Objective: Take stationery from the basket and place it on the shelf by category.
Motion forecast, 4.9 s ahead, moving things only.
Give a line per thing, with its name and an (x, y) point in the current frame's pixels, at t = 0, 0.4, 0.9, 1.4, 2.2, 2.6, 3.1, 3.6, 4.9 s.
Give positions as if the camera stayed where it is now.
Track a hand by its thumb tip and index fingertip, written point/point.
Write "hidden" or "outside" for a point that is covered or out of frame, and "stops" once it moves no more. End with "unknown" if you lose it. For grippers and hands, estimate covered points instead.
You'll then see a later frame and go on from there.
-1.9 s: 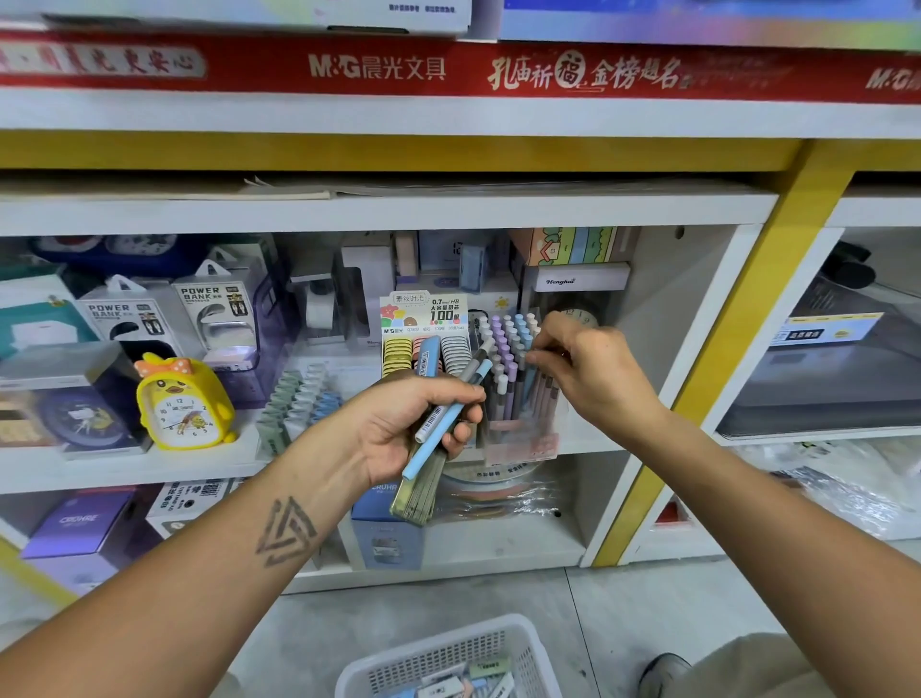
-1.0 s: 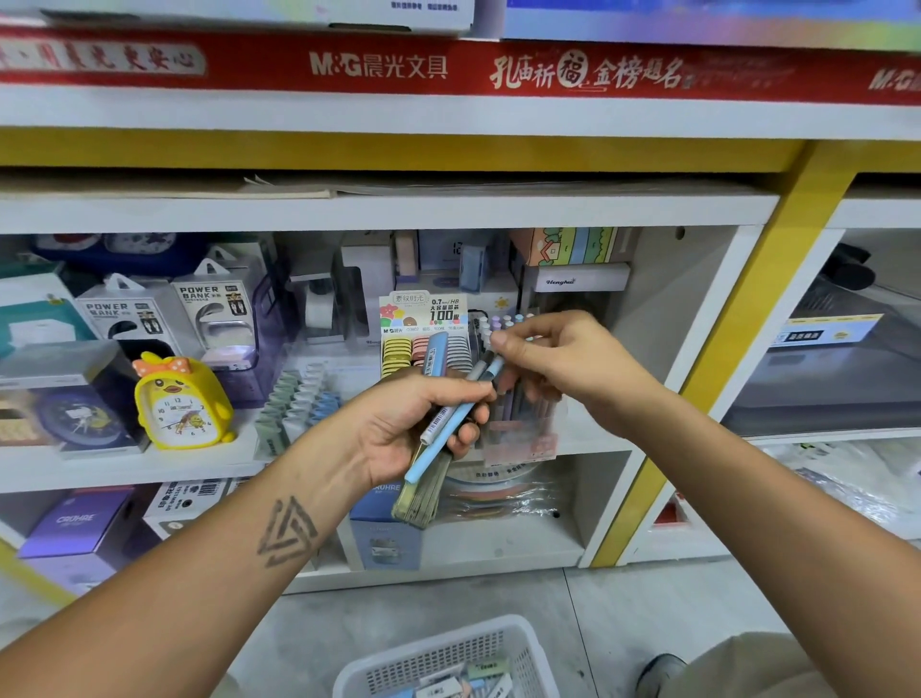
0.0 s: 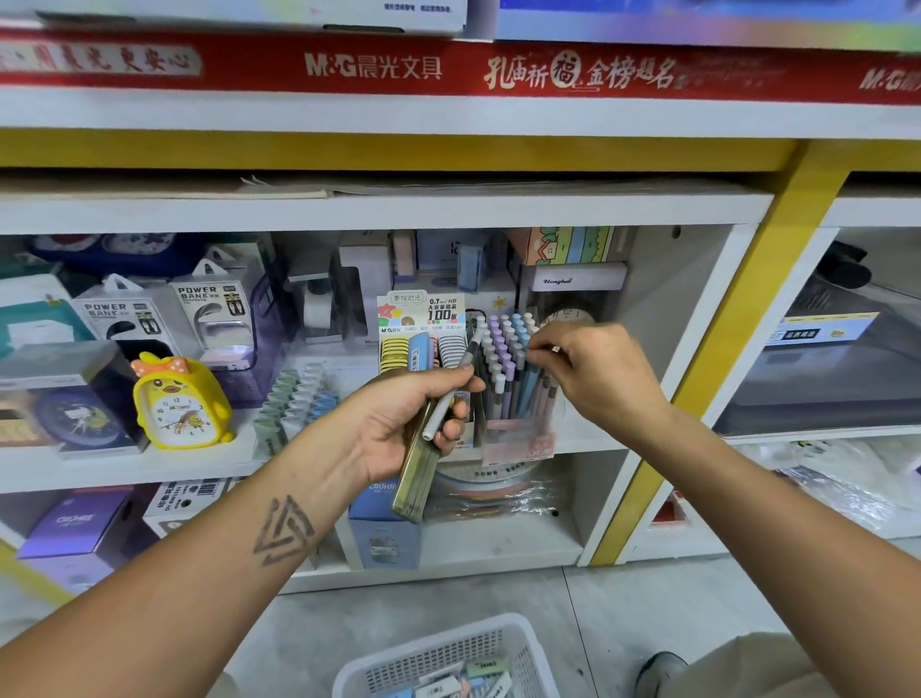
pale grey mechanical pencil: (446, 402) (446, 404) (462, 403) (526, 376) (520, 390) hidden hidden hidden hidden
yellow pencil lead case: (419, 465) (417, 467) (417, 477) (434, 448) (434, 439) (413, 414) (372, 398) (371, 386) (391, 400)
yellow pencil lead case: (409, 462) (406, 465) (406, 474) (424, 446) (423, 438) (403, 415) (358, 397) (349, 396) (313, 394)
purple mechanical pencil: hidden hidden hidden hidden hidden hidden (344, 399) (332, 394) (294, 410)
blue eraser: (420, 354) (422, 354) (440, 356) (406, 350) (398, 346) (340, 337) (306, 331) (295, 332) (262, 342)
left hand: (477, 374)/(485, 393) (480, 377)/(490, 396) (493, 381)/(507, 402) (466, 378)/(470, 387) (457, 373)/(463, 378) (402, 338)/(411, 344) (370, 327)/(370, 336) (348, 350)/(350, 331) (309, 364)/(317, 357)
right hand: (531, 347)/(530, 347) (525, 358)/(535, 351) (505, 331)/(500, 338) (531, 340)/(537, 333) (517, 353)/(515, 355) (387, 419)/(405, 366) (355, 402)/(361, 357) (375, 391)/(354, 330) (418, 382)/(417, 385)

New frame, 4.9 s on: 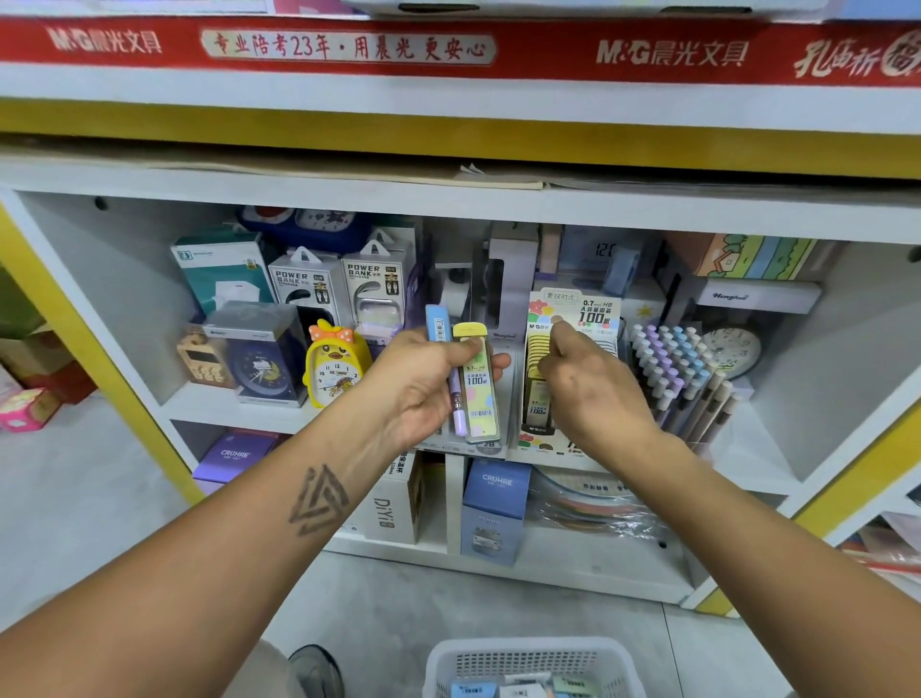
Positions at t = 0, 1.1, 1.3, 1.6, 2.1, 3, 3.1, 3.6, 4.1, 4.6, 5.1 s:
yellow pencil lead case: (476, 381) (543, 396) (541, 390) hidden hidden hidden hidden hidden hidden hidden hidden
purple mechanical pencil: (458, 394) (483, 382) (491, 387) (518, 368) (658, 348) (686, 410) (683, 414) hidden hidden hidden hidden
blue eraser: (437, 325) (472, 336) (480, 340) (468, 330) (526, 366) (617, 383) (617, 382) (607, 329) (531, 354) (468, 358) (495, 360)
left hand: (478, 352)/(482, 346) (501, 355)/(505, 354) (505, 357)/(519, 354) (506, 340)/(515, 335) (558, 323)/(567, 344) (613, 383)/(630, 386) (614, 384)/(626, 385) (603, 342)/(617, 332) (501, 340)/(501, 340) (451, 384)/(450, 357) (455, 397)/(458, 370)
right hand: (571, 385)/(573, 389) (554, 369)/(556, 364) (559, 375)/(549, 379) (522, 356)/(532, 354) (689, 333)/(691, 316) (692, 405)/(707, 399) (687, 409)/(697, 409) (624, 346)/(614, 350) (546, 365)/(546, 365) (498, 366)/(489, 340) (499, 340)/(504, 331)

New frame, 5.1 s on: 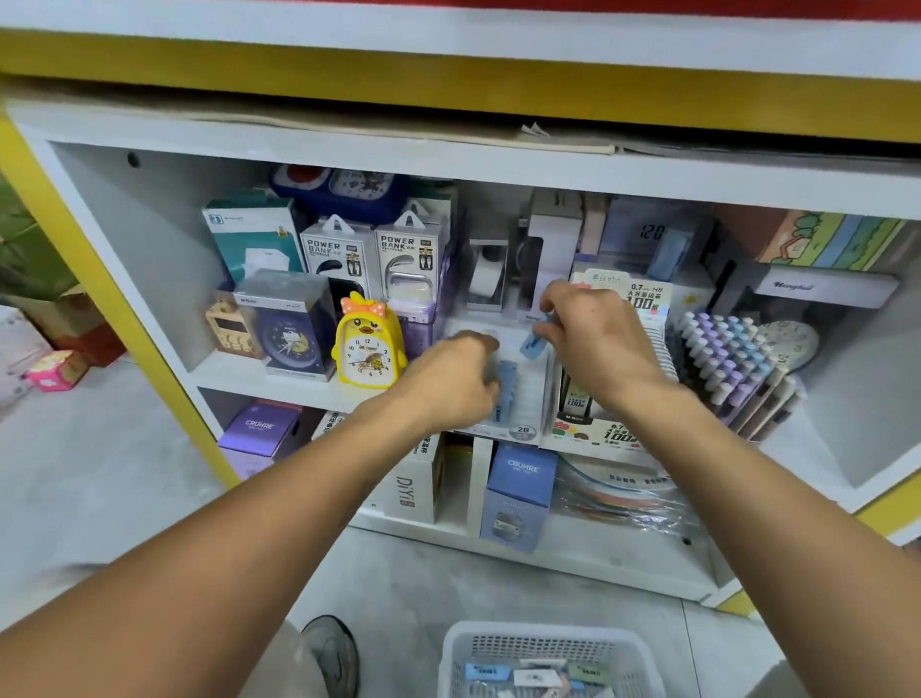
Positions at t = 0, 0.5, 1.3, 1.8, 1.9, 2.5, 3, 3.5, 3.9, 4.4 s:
blue eraser: (535, 343) (508, 362) hidden hidden hidden hidden hidden hidden hidden hidden
left hand: (493, 379)/(495, 351) (481, 411)/(499, 356) (483, 392)/(497, 379) outside/(502, 690) outside outside outside outside outside outside
right hand: (542, 322)/(547, 312) (541, 352)/(523, 353) (547, 354)/(517, 355) outside/(601, 694) outside outside outside outside outside outside

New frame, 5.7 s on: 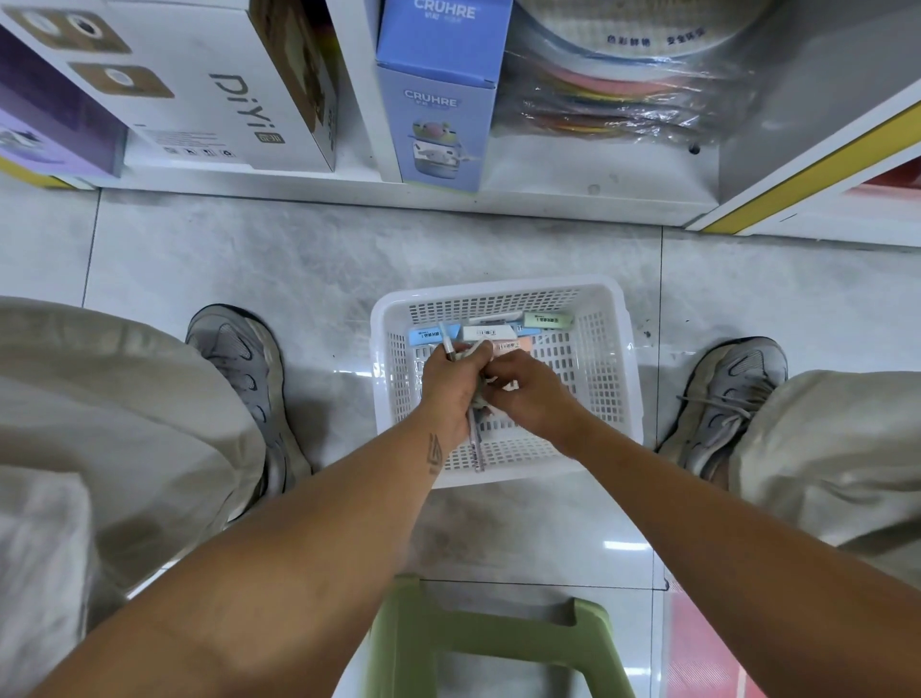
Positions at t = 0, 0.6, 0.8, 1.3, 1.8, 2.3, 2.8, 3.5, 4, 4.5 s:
pink eraser: (512, 345) (512, 345) (492, 347) (514, 307) (585, 173) hidden outside stops
pinkish grey mechanical pencil: (475, 436) (455, 431) (456, 431) (447, 437) (378, 344) hidden outside outside outside outside
light blue mechanical pencil: (448, 343) (428, 339) (426, 338) (428, 337) (441, 136) hidden hidden hidden hidden hidden
bunch of erasers and white pencil: (476, 391) (466, 401) (464, 400) (456, 392) (436, 281) hidden hidden outside hidden hidden
left hand: (498, 350)/(483, 352) (488, 364)/(465, 350) (489, 361)/(467, 349) (484, 372)/(470, 358) (508, 249)/(477, 209) unknown
right hand: (485, 387)/(474, 388) (536, 392)/(532, 378) (526, 362)/(510, 340) (518, 371)/(513, 363) (587, 125)/(593, 76) unknown

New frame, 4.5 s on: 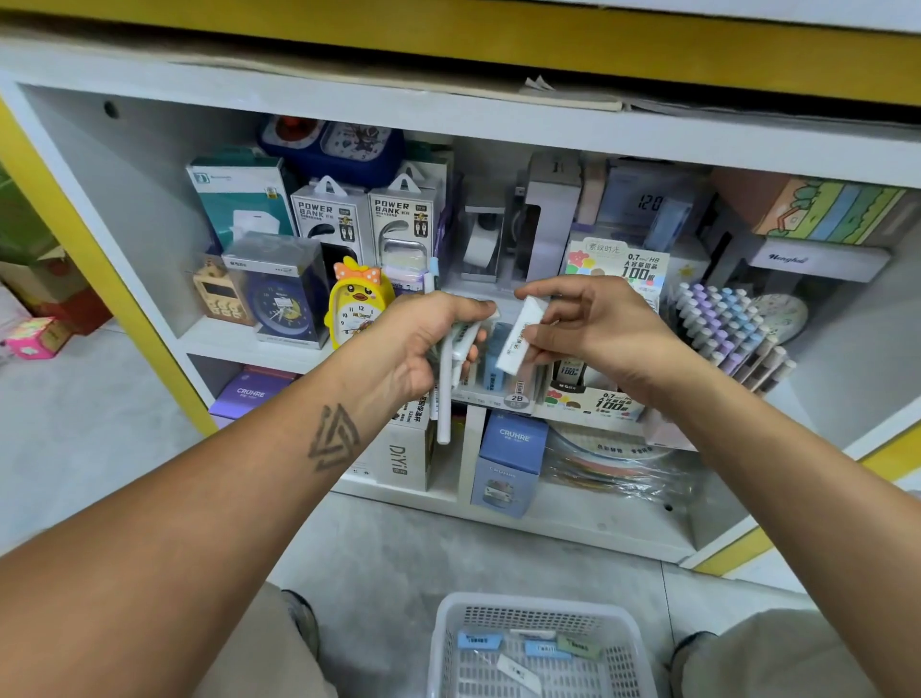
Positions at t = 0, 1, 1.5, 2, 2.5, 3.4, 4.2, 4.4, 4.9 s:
white eraser: (466, 340) (457, 353) (500, 327) (519, 307) (513, 336) (537, 327) hidden hidden hidden
pinkish grey mechanical pencil: (445, 386) (434, 396) (435, 403) (432, 394) (441, 390) (441, 394) (451, 396) (455, 394) (572, 415)
light blue mechanical pencil: (433, 279) (427, 288) (450, 292) (442, 288) (450, 273) (436, 286) (431, 289) (424, 288) (518, 279)
bunch of erasers and white pencil: (458, 364) (449, 372) (457, 374) (454, 367) (464, 355) (456, 361) (463, 357) (467, 368) (547, 395)
left hand: (495, 314)/(491, 324) (489, 326)/(484, 334) (508, 330)/(502, 345) (504, 322)/(490, 334) (507, 316)/(497, 322) (495, 323)/(485, 331) (493, 313)/(480, 323) (497, 305)/(471, 317) (596, 269)/(550, 310)
right hand: (531, 331)/(520, 301) (531, 344)/(530, 342) (530, 337)/(505, 319) (533, 324)/(536, 307) (512, 354)/(500, 297) (537, 330)/(528, 324) (519, 328)/(515, 337) (460, 358)/(492, 346) (569, 396)/(563, 354)

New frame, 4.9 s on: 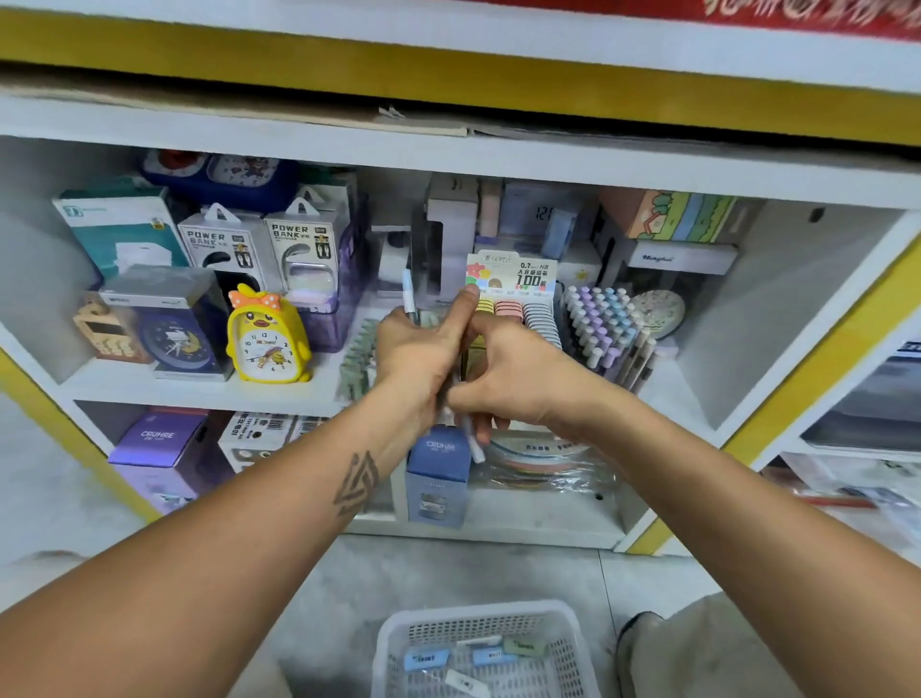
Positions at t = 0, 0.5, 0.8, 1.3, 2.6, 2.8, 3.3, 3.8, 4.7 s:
pinkish grey mechanical pencil: (469, 420) (589, 354) (654, 341) (656, 352) (616, 385) hidden hidden hidden hidden
light blue mechanical pencil: (409, 294) (490, 313) (511, 320) (520, 322) (534, 323) (572, 333) (621, 325) (665, 322) (636, 372)
bunch of erasers and white pencil: (448, 403) (520, 393) (540, 395) (545, 397) (557, 398) (565, 415) (558, 421) (542, 407) (548, 420)
left hand: (478, 280)/(446, 321) (564, 301)/(536, 340) (586, 310)/(555, 347) (589, 364)/(572, 362) (589, 369)/(587, 362) (611, 395)/(609, 383) (607, 417)/(611, 398) (591, 381)/(591, 380) (597, 406)/(600, 398)
right hand: (462, 402)/(454, 362) (596, 369)/(592, 272) (656, 318)/(673, 267) (671, 308)/(674, 294) (623, 354)/(618, 357) (621, 319)/(611, 311) (659, 286)/(659, 278) (700, 272)/(698, 256) (651, 328)/(649, 336)

